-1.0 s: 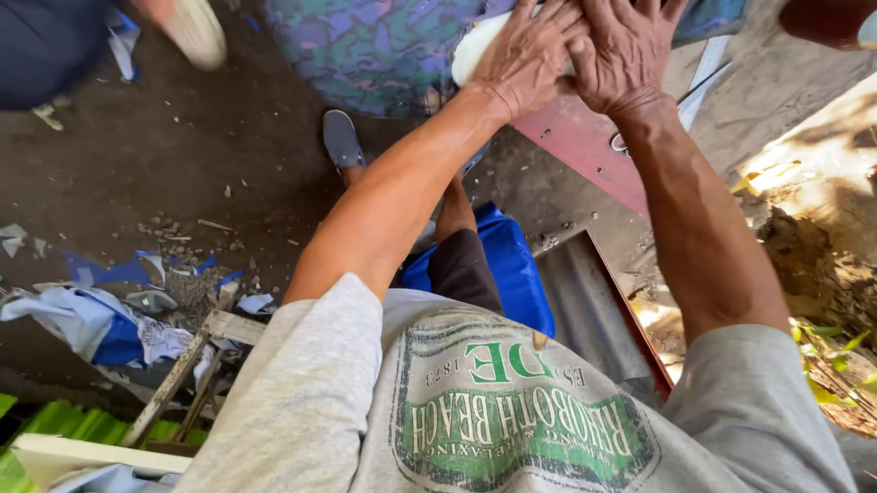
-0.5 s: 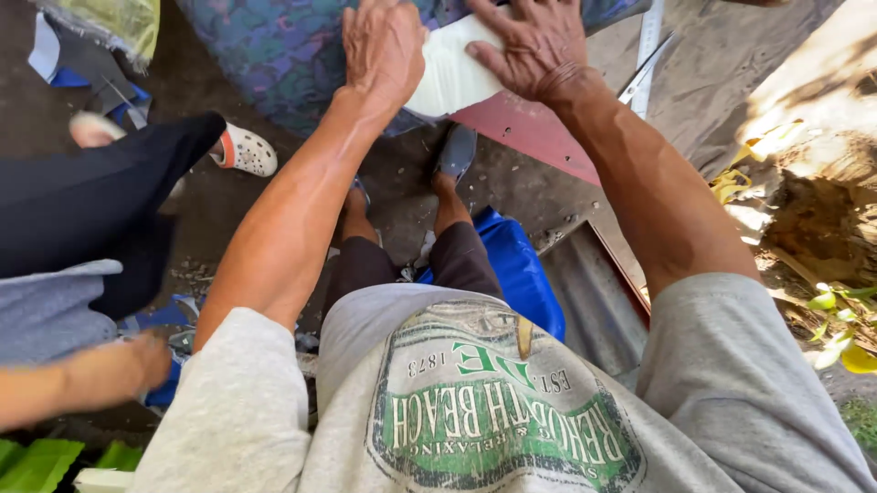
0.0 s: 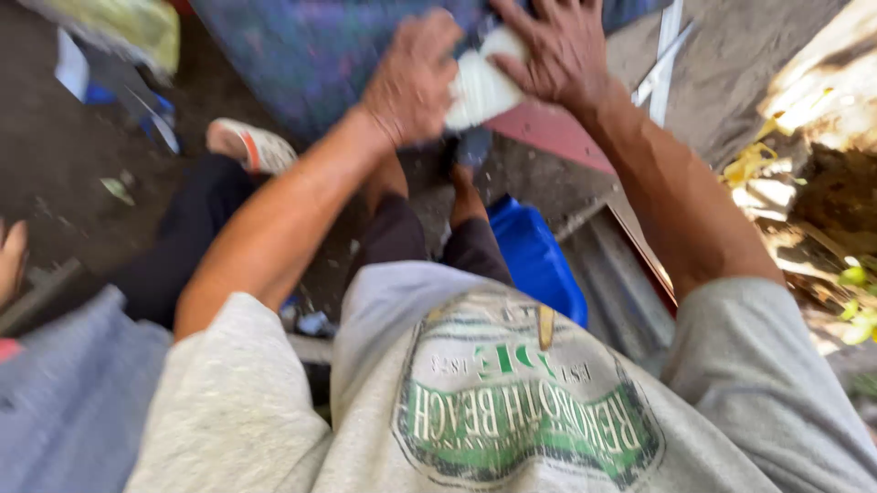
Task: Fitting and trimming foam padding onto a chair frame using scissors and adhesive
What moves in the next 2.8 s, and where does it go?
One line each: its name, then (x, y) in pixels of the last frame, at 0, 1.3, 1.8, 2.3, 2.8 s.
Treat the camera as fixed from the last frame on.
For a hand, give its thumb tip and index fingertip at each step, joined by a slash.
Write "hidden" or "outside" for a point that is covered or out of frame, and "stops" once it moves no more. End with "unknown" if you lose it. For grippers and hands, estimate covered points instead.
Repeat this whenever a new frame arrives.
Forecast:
white foam padding piece: (485, 82) (488, 105) (485, 96) (483, 86) (463, 66)
left hand: (453, 93)/(451, 70) (495, 68)/(486, 69) (503, 75)/(507, 31) (509, 92)/(515, 26) (523, 68)/(531, 12)

